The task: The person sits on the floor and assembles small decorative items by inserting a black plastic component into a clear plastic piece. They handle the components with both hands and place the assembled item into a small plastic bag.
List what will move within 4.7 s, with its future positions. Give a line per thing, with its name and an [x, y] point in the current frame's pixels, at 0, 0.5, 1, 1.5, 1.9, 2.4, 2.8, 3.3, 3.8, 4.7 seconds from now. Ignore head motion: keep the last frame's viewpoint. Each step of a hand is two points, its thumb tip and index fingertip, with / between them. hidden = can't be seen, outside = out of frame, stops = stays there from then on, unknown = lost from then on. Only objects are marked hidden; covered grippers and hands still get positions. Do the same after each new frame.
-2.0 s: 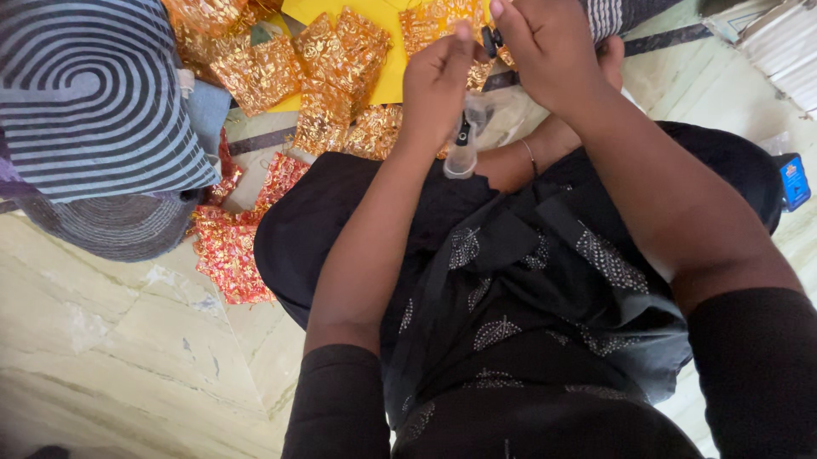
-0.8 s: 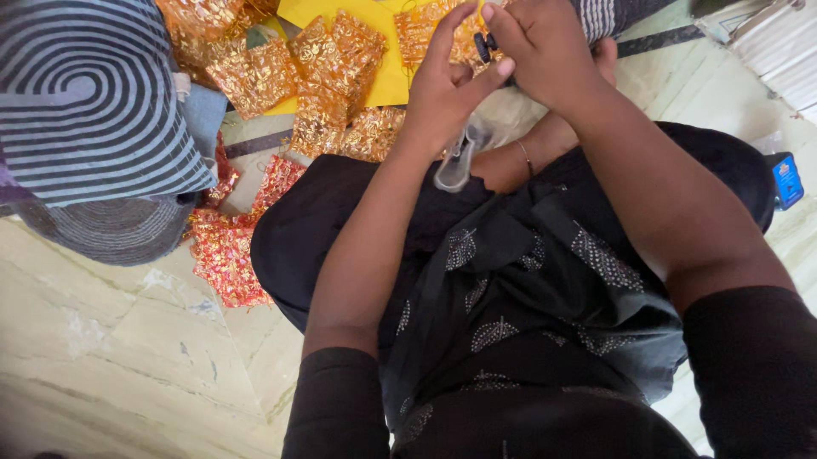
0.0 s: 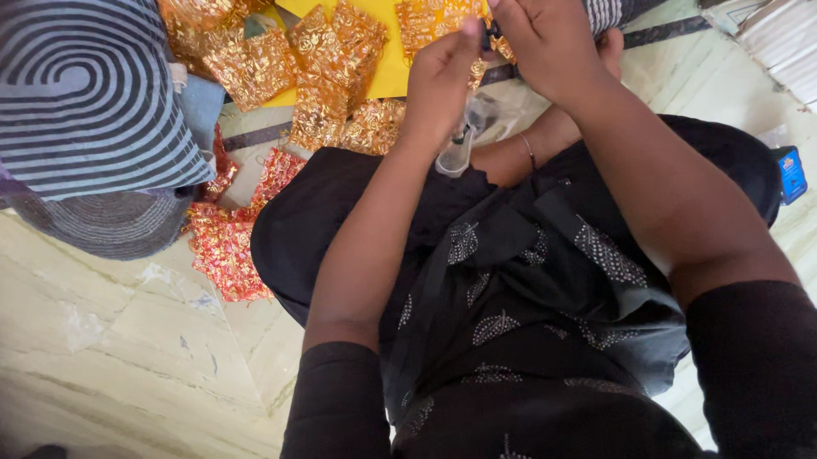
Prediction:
small clear plastic zip bag: [466, 131] [477, 127] [484, 126] [473, 129] [476, 136] [470, 134] [477, 127] [475, 129] [472, 129] [472, 113]
black plastic component: [488, 34] [482, 38] [487, 29] [485, 31] [484, 34] [482, 38] [480, 38] [485, 28] [482, 33] [507, 53]
left hand: [481, 28]/[490, 42] [463, 19]/[472, 54] [468, 29]/[483, 28] [488, 36]/[490, 43] [477, 38]/[476, 22] [468, 34]/[480, 25] [446, 26]/[482, 41] [500, 43]/[496, 29] [498, 39]/[491, 32] [438, 10]/[452, 46]
right hand: [499, 3]/[509, 26] [491, 4]/[511, 36] outside/[508, 19] outside/[504, 22] [489, 2]/[511, 39] [490, 0]/[513, 37] outside/[514, 38] outside/[510, 19] outside/[503, 15] [510, 19]/[504, 25]

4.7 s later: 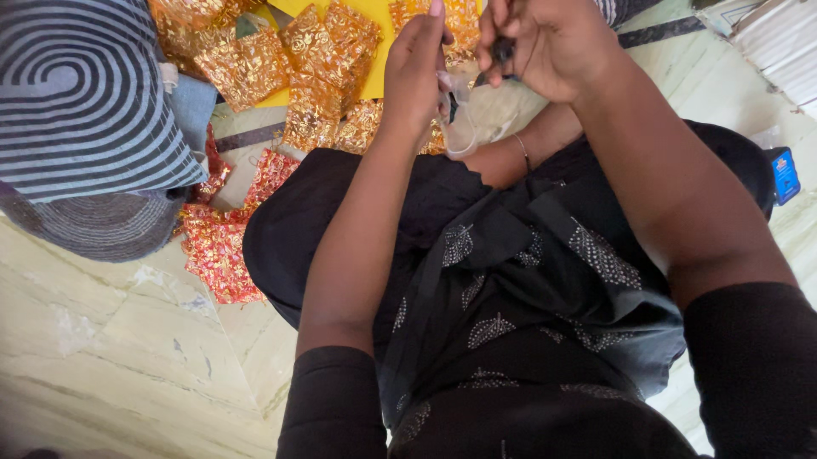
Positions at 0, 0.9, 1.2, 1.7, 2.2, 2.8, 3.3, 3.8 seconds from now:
small clear plastic zip bag: [467, 112] [453, 67] [450, 63] [459, 60] [430, 82] [413, 119] [438, 105] [428, 115]
black plastic component: [502, 52] [473, 60] [455, 71] [469, 36] [462, 43] hidden hidden hidden
left hand: [432, 9]/[447, 46] [449, 69]/[445, 34] [434, 65]/[438, 22] [442, 68]/[425, 74] [401, 79]/[393, 72] [361, 73]/[357, 66] [410, 120]/[402, 97] [405, 94]/[398, 90]
right hand: [504, 18]/[498, 24] [474, 72]/[476, 53] [465, 82]/[463, 64] [467, 49]/[475, 31] [464, 60]/[477, 40] [497, 86]/[485, 74] [474, 107]/[464, 96] [450, 132]/[444, 120]

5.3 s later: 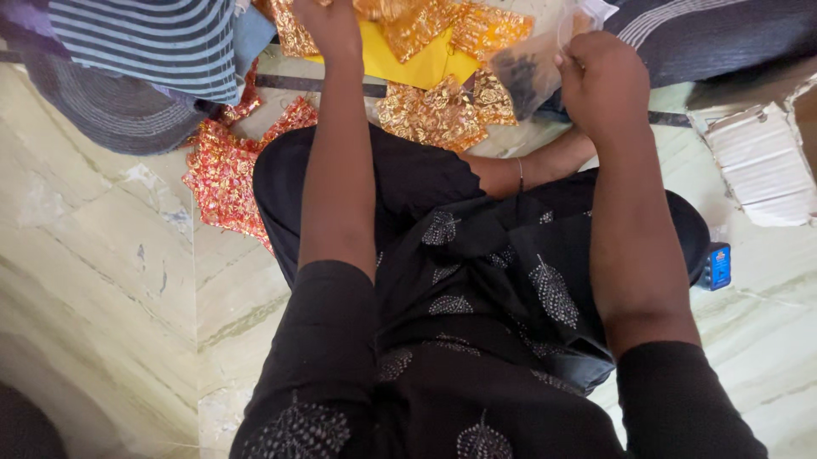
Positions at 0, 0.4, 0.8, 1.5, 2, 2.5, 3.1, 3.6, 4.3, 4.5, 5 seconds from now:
small clear plastic zip bag: [536, 66] [594, 61] [681, 44] [536, 55] [533, 52] [530, 47] [523, 54] [527, 57] [519, 90] stops
gold patterned orange pouch: [380, 6] outside stops
left hand: outside [469, 94]/[481, 47] [478, 98]/[492, 68] [519, 90]/[540, 38] [500, 52]/[504, 47] [493, 29]/[510, 13] [492, 28]/[493, 21] [484, 34]/[489, 25] [517, 77]/[520, 68] [515, 76]/[521, 67] [511, 82]/[519, 62]
right hand: [563, 61]/[573, 62] [624, 46]/[628, 43] [718, 31]/[725, 32] [551, 88]/[552, 71] [574, 62]/[574, 48] [575, 50]/[582, 44] [575, 53]/[582, 42] [580, 51]/[589, 41] [533, 78]/[541, 66] [534, 80]/[540, 69] [527, 86]/[537, 76]

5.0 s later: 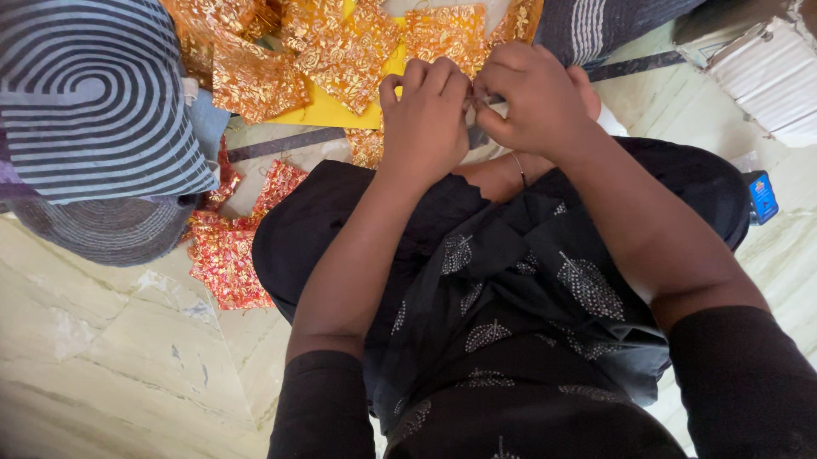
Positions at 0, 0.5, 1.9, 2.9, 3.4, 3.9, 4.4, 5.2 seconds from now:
small clear plastic zip bag: [474, 115] [474, 108] [472, 100] [468, 110] [473, 96] [466, 107] [471, 106] [477, 114]
left hand: [461, 109]/[463, 86] [461, 105]/[469, 82] [452, 88]/[461, 78] [450, 103]/[463, 83] [451, 87]/[458, 81] [441, 101]/[456, 88] [462, 105]/[462, 85] [462, 106]/[458, 86]
right hand: [479, 108]/[486, 95] [486, 105]/[490, 93] [486, 95]/[491, 87] [479, 98]/[480, 88] [494, 86]/[497, 77] [476, 101]/[482, 94] stops

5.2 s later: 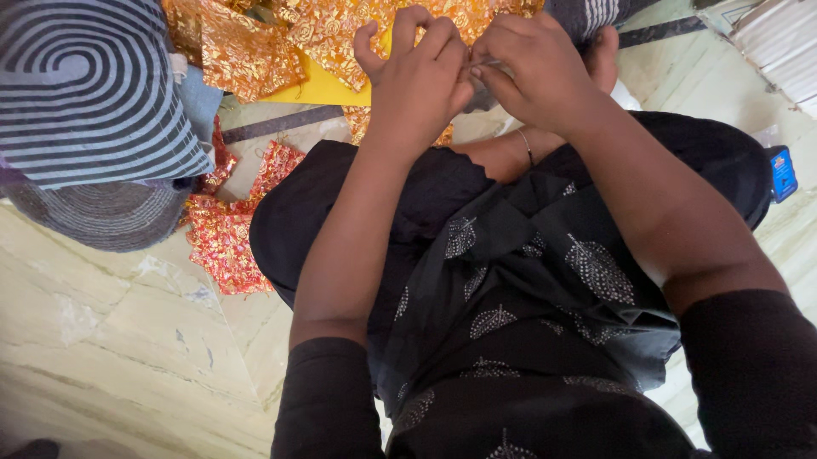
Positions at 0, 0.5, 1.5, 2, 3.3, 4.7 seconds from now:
right hand: [481, 73]/[486, 64] [491, 65]/[497, 56] [496, 68]/[492, 65] [502, 64]/[500, 62] [490, 67]/[488, 55] [493, 77]/[499, 65]

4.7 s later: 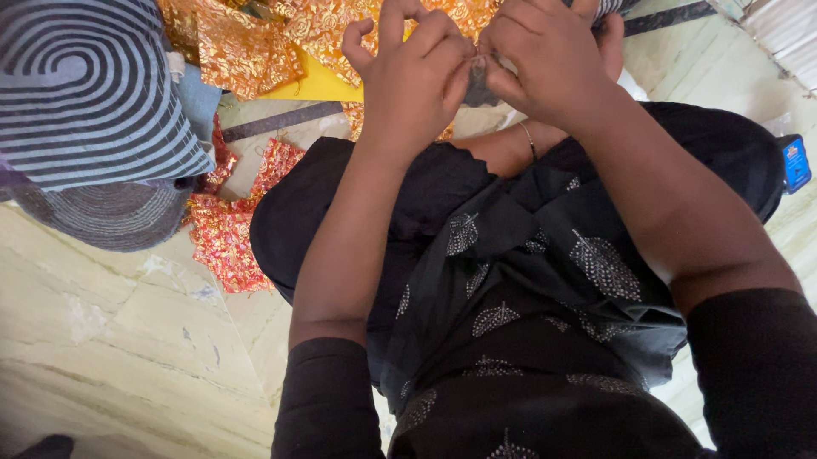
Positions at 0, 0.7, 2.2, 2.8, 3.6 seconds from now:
left hand: [465, 64]/[464, 55] [452, 61]/[457, 49] [445, 58]/[454, 54] [454, 54]/[445, 49] [482, 71]/[454, 62]
right hand: [494, 68]/[500, 55] [478, 64]/[485, 54] [496, 50]/[503, 43] [500, 62]/[509, 42] [492, 78]/[517, 59]

